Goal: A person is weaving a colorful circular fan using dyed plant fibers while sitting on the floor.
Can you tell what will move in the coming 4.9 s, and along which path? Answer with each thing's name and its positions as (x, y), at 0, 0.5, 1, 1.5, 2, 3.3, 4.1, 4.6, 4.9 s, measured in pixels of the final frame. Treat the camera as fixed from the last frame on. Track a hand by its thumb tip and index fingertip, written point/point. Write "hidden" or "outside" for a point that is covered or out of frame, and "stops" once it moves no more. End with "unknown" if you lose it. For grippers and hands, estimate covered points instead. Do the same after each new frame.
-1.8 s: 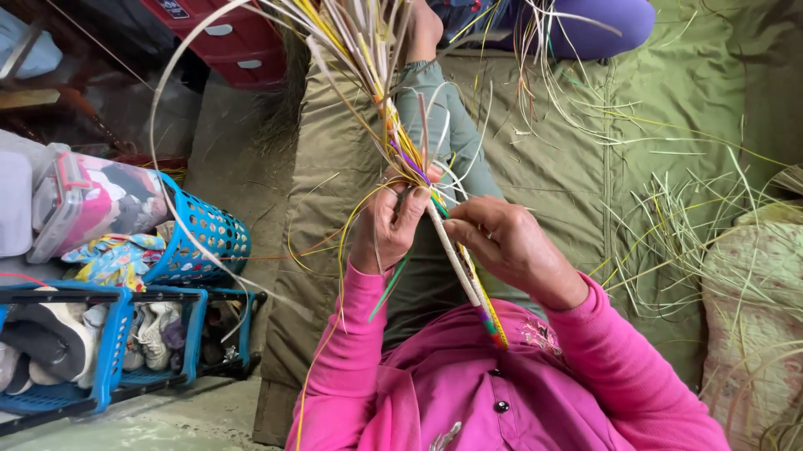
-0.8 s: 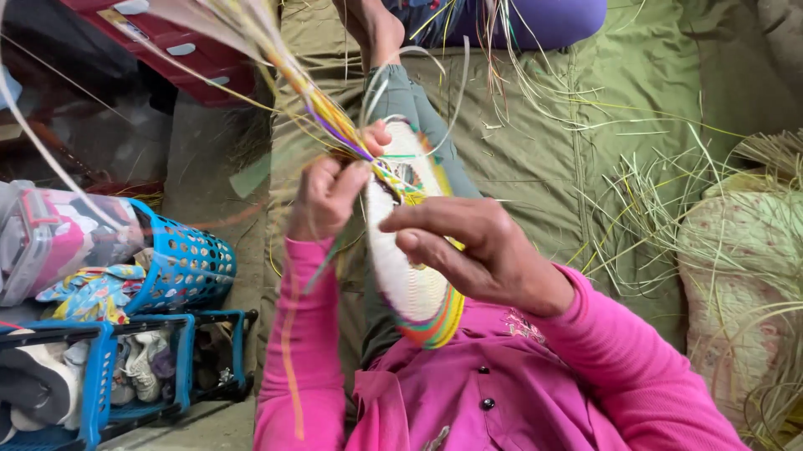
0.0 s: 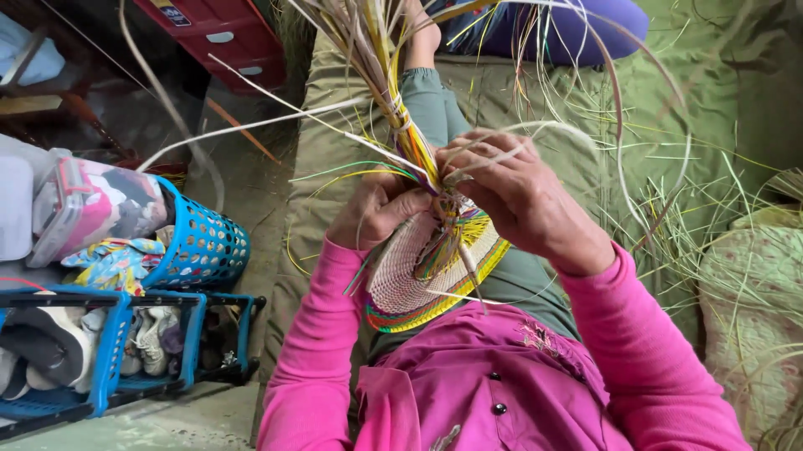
woven circular fan with loose fiber ends: (445, 244) (445, 241) (448, 248) (448, 245) (439, 237) (423, 239) stops
left hand: (431, 207)/(415, 223) (435, 193)/(439, 192) (437, 200)/(443, 191) (431, 204)/(441, 188) (425, 189)/(437, 176) (427, 185)/(431, 177) (432, 180)/(436, 172) (429, 179)/(435, 168) (435, 181)/(442, 166)
right hand: (456, 180)/(442, 154) (446, 191)/(444, 184) (464, 165)/(469, 162) (475, 98)/(490, 96) (522, 236)/(529, 251) (431, 174)/(432, 171) (443, 159)/(432, 143) (443, 193)/(423, 182) (453, 149)/(450, 138)

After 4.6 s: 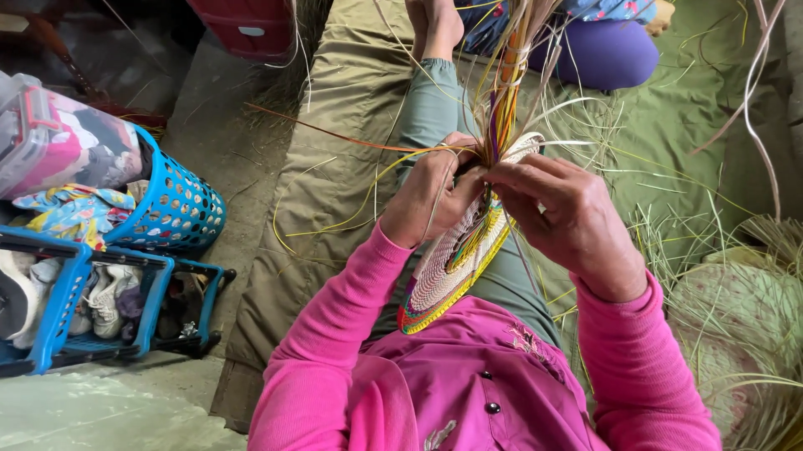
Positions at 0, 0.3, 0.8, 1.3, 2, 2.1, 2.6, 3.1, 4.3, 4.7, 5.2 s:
woven circular fan with loose fiber ends: (470, 234) (473, 234) (475, 234) (478, 241) (480, 243) (481, 243) (483, 245) (477, 243) (461, 247) stops
left hand: (482, 175)/(491, 166) (490, 178)/(499, 165) (485, 176)/(492, 165) (490, 185)/(499, 174) (500, 184)/(512, 169) (501, 185)/(513, 169) (502, 186)/(514, 170) (489, 180)/(496, 162) (476, 171)/(474, 166) (480, 177)/(482, 168) (472, 179)/(478, 169)
right hand: (501, 190)/(486, 176) (525, 148)/(528, 135) (518, 193)/(525, 194) (523, 180)/(518, 152) (508, 209)/(504, 208) (508, 211)/(503, 212) (516, 201)/(502, 202) (503, 176)/(500, 170) (517, 187)/(493, 203) (491, 176)/(493, 153) (478, 169)/(493, 178)

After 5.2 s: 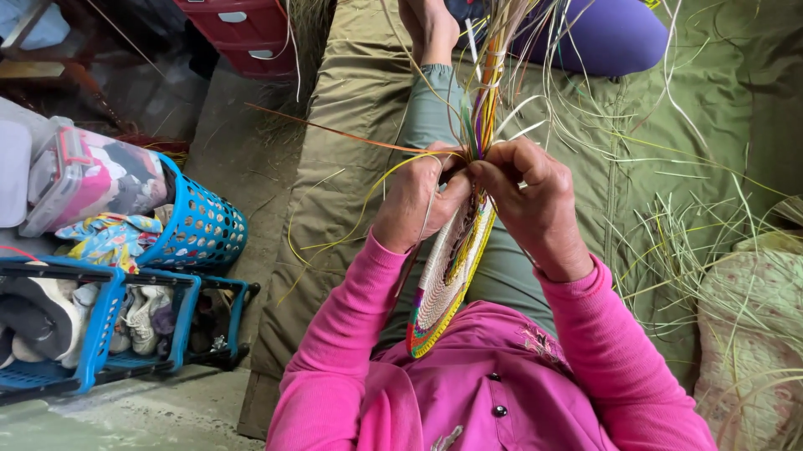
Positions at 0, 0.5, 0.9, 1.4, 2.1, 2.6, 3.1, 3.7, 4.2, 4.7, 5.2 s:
woven circular fan with loose fiber ends: (457, 248) (457, 249) (457, 250) (454, 247) (458, 248) (458, 245) (460, 246) (466, 246) (464, 241) (471, 218) (491, 226)
left hand: (465, 176)/(471, 166) (466, 173)/(471, 165) (472, 173)/(475, 165) (463, 172)/(460, 168) (454, 182)/(460, 184) (456, 180)/(461, 182) (469, 190)/(467, 181) (461, 189)/(454, 180) (468, 177)/(435, 191) (448, 172)/(456, 151) (480, 195)/(485, 156)
right hand: (470, 166)/(486, 174) (468, 172)/(478, 163) (471, 180)/(472, 168) (450, 224)/(444, 222) (467, 219)/(458, 228) (472, 221)/(461, 215) (481, 207)/(465, 202) (482, 181)/(465, 166) (469, 200)/(467, 204) (498, 222)/(486, 214) (523, 182)/(514, 139)

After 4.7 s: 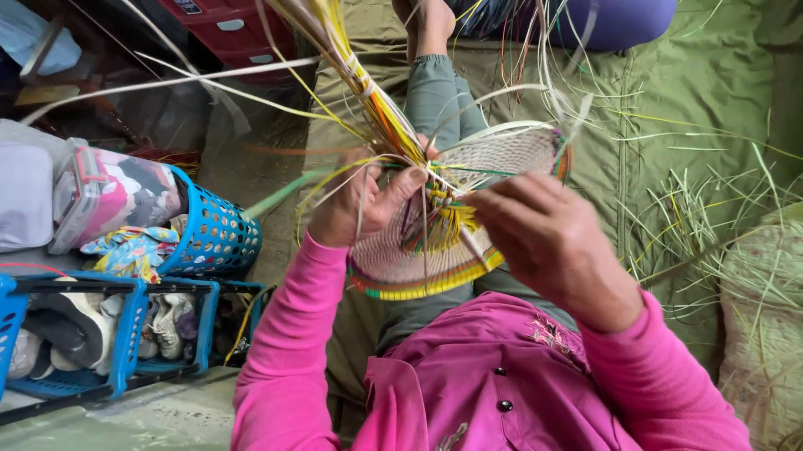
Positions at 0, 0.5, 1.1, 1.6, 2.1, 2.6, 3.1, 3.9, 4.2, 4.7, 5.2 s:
woven circular fan with loose fiber ends: (449, 215) (472, 222) (478, 219) (485, 218) (472, 219) (483, 220) (486, 217) (487, 225) stops
left hand: (424, 171)/(431, 150) (459, 192)/(461, 152) (470, 184)/(471, 166) (471, 194)/(473, 173) (463, 179)/(446, 164) (477, 186)/(460, 163) (449, 177)/(417, 142) (467, 179)/(476, 163) (469, 180)/(481, 165) (466, 184)/(477, 165) (467, 186)/(462, 169)
right hand: (474, 219)/(461, 212) (499, 176)/(485, 133) (500, 184)/(498, 177) (480, 145)/(501, 143) (502, 192)/(520, 214) (475, 213)/(476, 213) (460, 276)/(438, 261) (486, 186)/(479, 175) (477, 192)/(473, 180) (465, 226)/(463, 212) (499, 237)/(490, 216)

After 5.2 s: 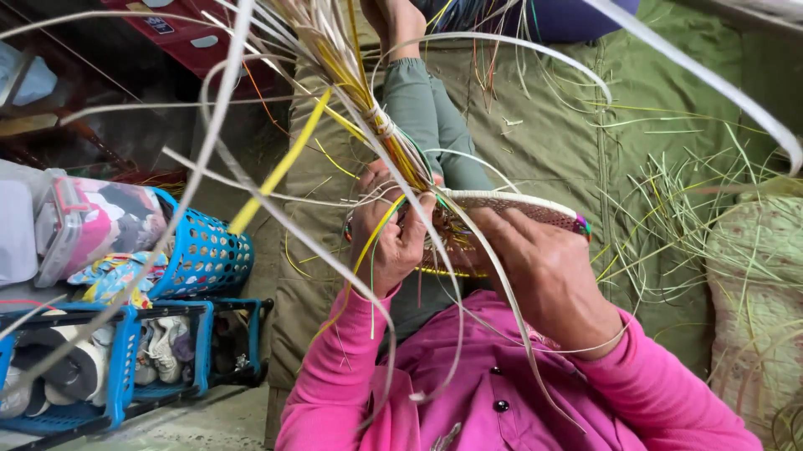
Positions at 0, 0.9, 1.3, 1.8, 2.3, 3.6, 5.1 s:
woven circular fan with loose fiber ends: (467, 233) (475, 240) (475, 240) stops
left hand: (442, 196)/(436, 179) (451, 212)/(460, 192) (448, 209)/(458, 192) (428, 191)/(439, 184) (439, 186)/(443, 173) (438, 185)/(452, 181) (443, 185)/(449, 174)
right hand: (477, 245)/(466, 225) (472, 232)/(450, 244) (466, 239)/(455, 237) (517, 296)/(496, 259) (453, 211)/(458, 179) (471, 239)/(466, 233) (465, 200)/(451, 168)

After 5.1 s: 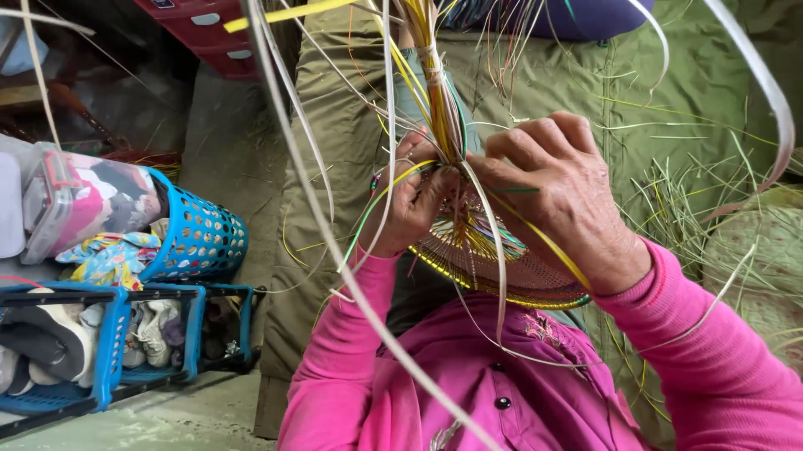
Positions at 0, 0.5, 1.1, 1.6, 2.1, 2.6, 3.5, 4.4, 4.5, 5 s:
woven circular fan with loose fiber ends: (482, 236) (485, 234) (480, 238) (485, 240) (486, 241) (487, 237) (444, 238) (452, 248) (457, 256) (469, 251)
left hand: (455, 173)/(462, 162) (457, 176)/(465, 163) (464, 174)/(470, 163) (455, 182)/(461, 159) (451, 185)/(454, 157) (447, 186)/(449, 182) (406, 196)/(400, 148) (407, 189)/(422, 180) (413, 192)/(424, 166) (430, 191)/(440, 165)
right hand: (478, 190)/(466, 156) (492, 186)/(466, 158) (498, 235)/(482, 216) (467, 199)/(457, 188) (420, 181)/(406, 153) (458, 183)/(445, 150) (453, 283)/(435, 256) (447, 296)/(424, 251) (473, 241)/(455, 221) (448, 158)/(461, 163)

